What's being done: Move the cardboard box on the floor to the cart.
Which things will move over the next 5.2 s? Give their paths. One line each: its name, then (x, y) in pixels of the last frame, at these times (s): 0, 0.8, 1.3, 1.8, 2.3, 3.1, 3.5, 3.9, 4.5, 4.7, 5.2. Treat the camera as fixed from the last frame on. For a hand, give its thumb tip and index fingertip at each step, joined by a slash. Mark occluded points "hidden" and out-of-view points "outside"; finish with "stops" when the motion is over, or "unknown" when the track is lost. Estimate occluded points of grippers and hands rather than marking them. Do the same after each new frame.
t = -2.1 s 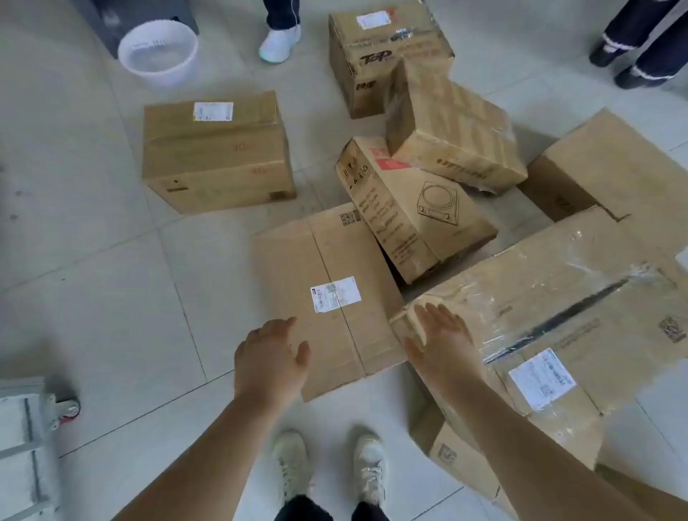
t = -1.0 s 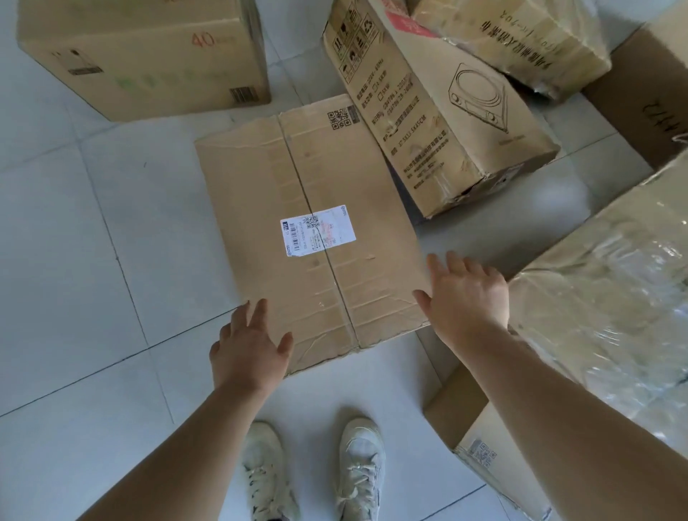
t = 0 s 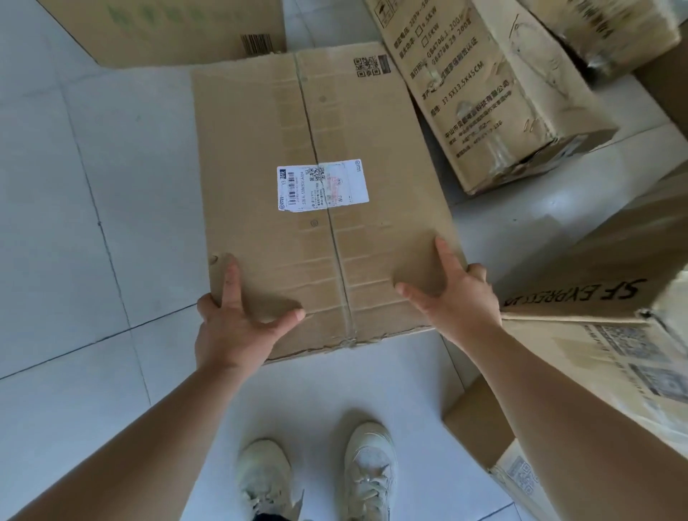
large cardboard box with white label on its center seam: (323, 202) hidden hidden hidden hidden hidden hidden hidden hidden hidden outside

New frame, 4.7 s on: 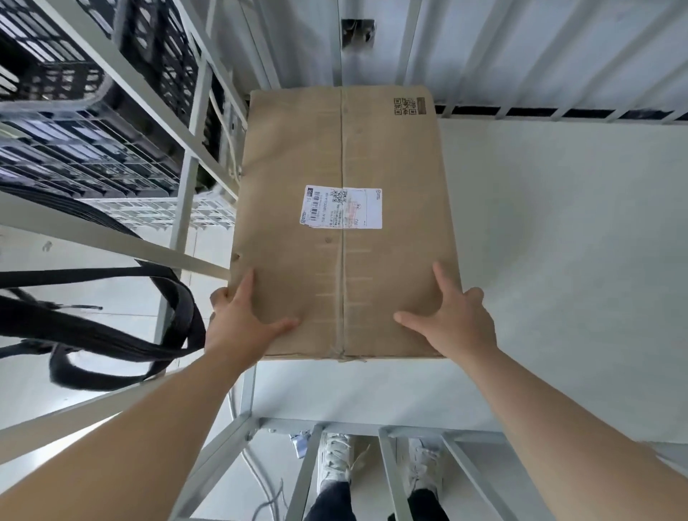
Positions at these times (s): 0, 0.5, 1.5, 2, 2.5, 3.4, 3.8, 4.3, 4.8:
large cardboard box with white label on its center seam: (344, 223) (345, 222) (366, 208) stops
left hand: (297, 322)/(250, 267) (307, 318)/(265, 268) unknown

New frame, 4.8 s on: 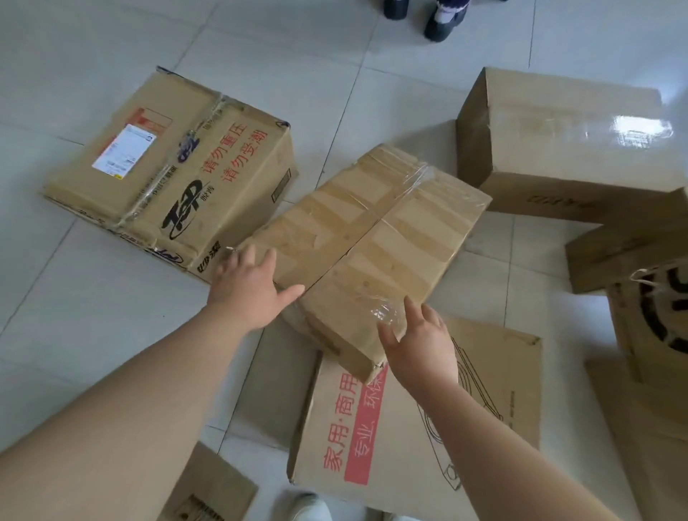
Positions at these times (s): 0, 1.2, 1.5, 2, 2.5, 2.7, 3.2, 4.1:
flat cardboard box with brown tape stripes: (365, 252) (406, 299) (429, 314) hidden hidden hidden hidden hidden
left hand: (302, 283)/(270, 244) (371, 329)/(327, 272) (380, 391)/(298, 289) unknown
right hand: (384, 317)/(410, 291) (457, 347)/(485, 321) (532, 406)/(551, 343) unknown

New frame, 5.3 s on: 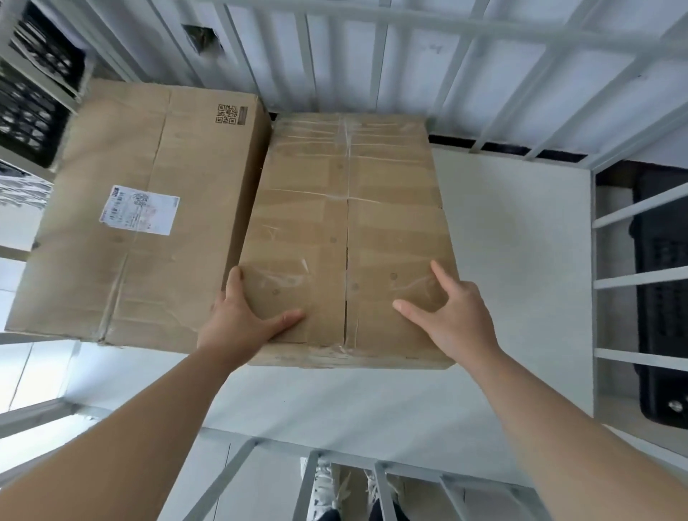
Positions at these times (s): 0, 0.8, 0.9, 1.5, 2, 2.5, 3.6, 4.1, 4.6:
flat cardboard box with brown tape stripes: (347, 238) (307, 251) (306, 252) hidden hidden hidden hidden hidden hidden
left hand: (305, 313)/(240, 265) (277, 326)/(232, 287) (281, 330)/(243, 290) (293, 223)/(287, 203) unknown
right hand: (395, 303)/(434, 259) (356, 328)/(386, 279) (356, 331)/(381, 283) (425, 214)/(438, 197) unknown

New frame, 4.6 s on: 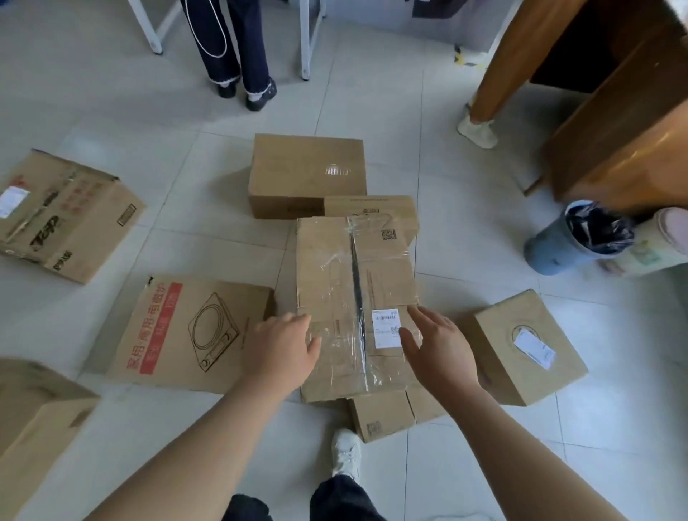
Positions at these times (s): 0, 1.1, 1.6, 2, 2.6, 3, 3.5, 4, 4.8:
worn SF Express box with clear tape: (355, 306) (356, 302) (304, 300) (158, 325) hidden hidden hidden hidden hidden
left hand: (319, 333)/(307, 317) (341, 362)/(314, 325) (290, 360)/(249, 325) (178, 434)/(72, 414) unknown
right hand: (402, 328)/(409, 305) (386, 349)/(401, 323) (347, 327)/(361, 295) (253, 338)/(254, 281) unknown

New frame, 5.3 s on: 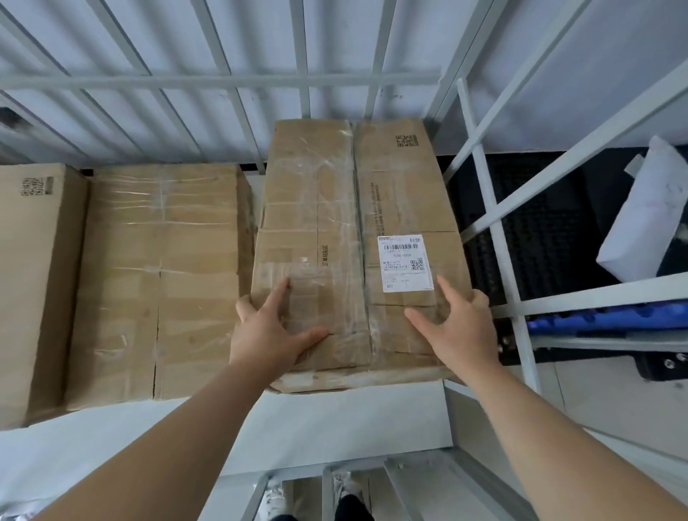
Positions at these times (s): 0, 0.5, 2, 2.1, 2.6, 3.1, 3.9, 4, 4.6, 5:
worn SF Express box with clear tape: (357, 252) (354, 234) hidden hidden hidden hidden hidden hidden hidden hidden
right hand: (405, 310)/(441, 274) (391, 309)/(421, 270) unknown

